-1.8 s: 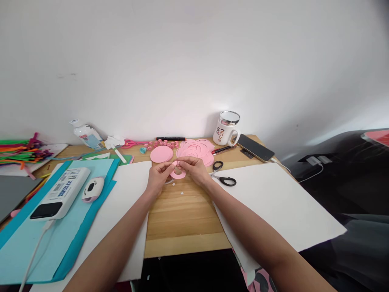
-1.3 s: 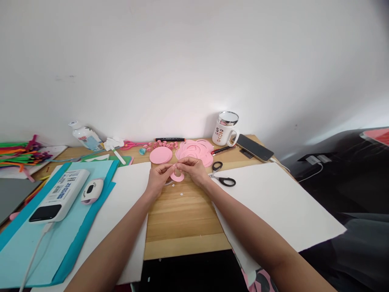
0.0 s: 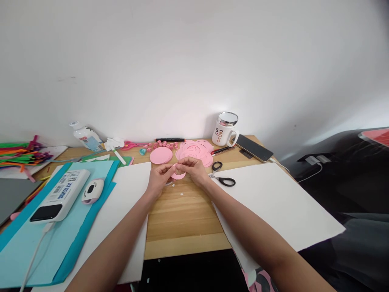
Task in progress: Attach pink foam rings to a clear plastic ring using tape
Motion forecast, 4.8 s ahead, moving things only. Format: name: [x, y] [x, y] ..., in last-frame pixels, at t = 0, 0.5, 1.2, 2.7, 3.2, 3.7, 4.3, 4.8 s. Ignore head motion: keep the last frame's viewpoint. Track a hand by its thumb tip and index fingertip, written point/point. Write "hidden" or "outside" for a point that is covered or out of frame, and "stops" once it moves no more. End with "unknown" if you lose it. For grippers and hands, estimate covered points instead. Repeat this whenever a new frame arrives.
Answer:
left hand: [178, 168]/[178, 168] [177, 167]/[177, 168] [176, 167]/[177, 169] [176, 167]/[177, 176] [178, 168]/[179, 168] [170, 164]/[172, 162] [172, 164]/[173, 162] [179, 170]/[179, 168]
right hand: [179, 167]/[179, 164] [179, 166]/[178, 163] [179, 167]/[178, 162] [176, 171]/[179, 163] [175, 175]/[177, 164] [174, 173]/[175, 161] [178, 167]/[178, 160] [179, 165]/[181, 159]

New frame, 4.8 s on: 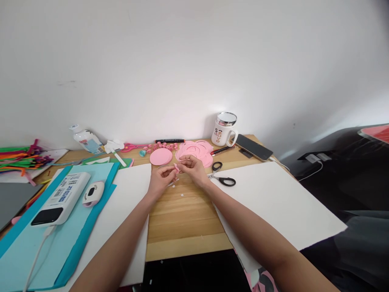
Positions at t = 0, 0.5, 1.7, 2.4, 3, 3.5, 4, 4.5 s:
left hand: [179, 171]/[179, 169] [177, 171]/[176, 169] [174, 172]/[171, 160] [173, 175]/[176, 164] [176, 172]/[174, 164] [178, 171]/[174, 163] [177, 170]/[175, 165] [177, 170]/[177, 165]
right hand: [178, 166]/[180, 160] [176, 170]/[177, 164] [175, 171]/[172, 169] [177, 174]/[172, 174] [177, 171]/[175, 170] stops

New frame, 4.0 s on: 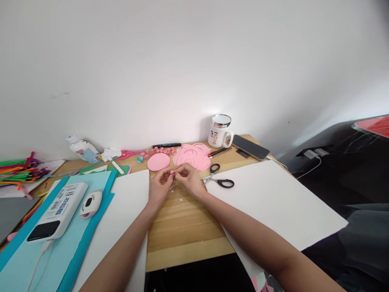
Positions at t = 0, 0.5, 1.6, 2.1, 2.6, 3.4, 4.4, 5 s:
pink paper spiral: [173, 173] [173, 172] [166, 171] [163, 168] [161, 167] [160, 167] [160, 168] [173, 175]
black-handled scissors: [217, 178] [217, 178] [217, 178] [217, 177] [215, 175] [194, 184] [190, 172] [211, 184]
thin roll of tape: [171, 185] [171, 185] [168, 179] [168, 177] [167, 176] [167, 176] [167, 179] [173, 185]
left hand: [175, 174]/[173, 170] [175, 174]/[175, 169] [167, 174]/[170, 169] [165, 171]/[166, 166] [164, 170]/[164, 165] [164, 170]/[163, 165] [165, 171]/[165, 165] [174, 177]/[177, 174]
right hand: [175, 174]/[176, 175] [176, 175]/[176, 175] [178, 182]/[175, 183] [226, 178]/[208, 168] [224, 175]/[210, 171] [192, 191]/[189, 173] [189, 178]/[190, 173] [213, 175]/[207, 175]

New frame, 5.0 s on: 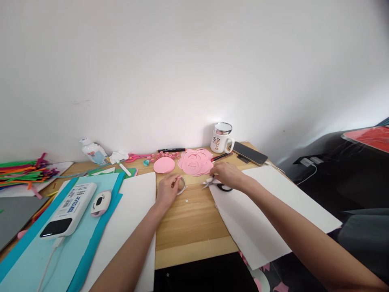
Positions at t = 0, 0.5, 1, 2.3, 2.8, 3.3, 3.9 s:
right hand: [217, 177]/[211, 178] [207, 183]/[207, 183] [205, 179]/[207, 181] [184, 179]/[186, 178] unknown

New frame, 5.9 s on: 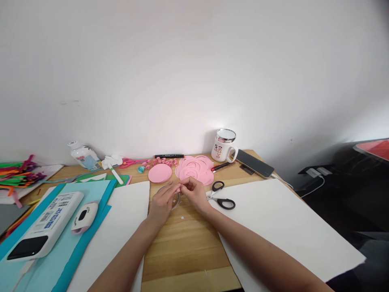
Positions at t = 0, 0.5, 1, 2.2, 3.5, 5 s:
pink paper spiral: [179, 188] [179, 188] [177, 188] [175, 184] [174, 187] [175, 160]
left hand: [174, 192]/[182, 185] [175, 192]/[182, 186] [174, 190]/[180, 185] [175, 186]/[175, 181] [176, 189]/[176, 183] [169, 186]/[171, 180]
right hand: [180, 186]/[179, 185] [180, 186]/[179, 185] [179, 186]/[179, 185] [180, 185]/[177, 183] [176, 195]/[171, 187] [177, 163]/[174, 161]

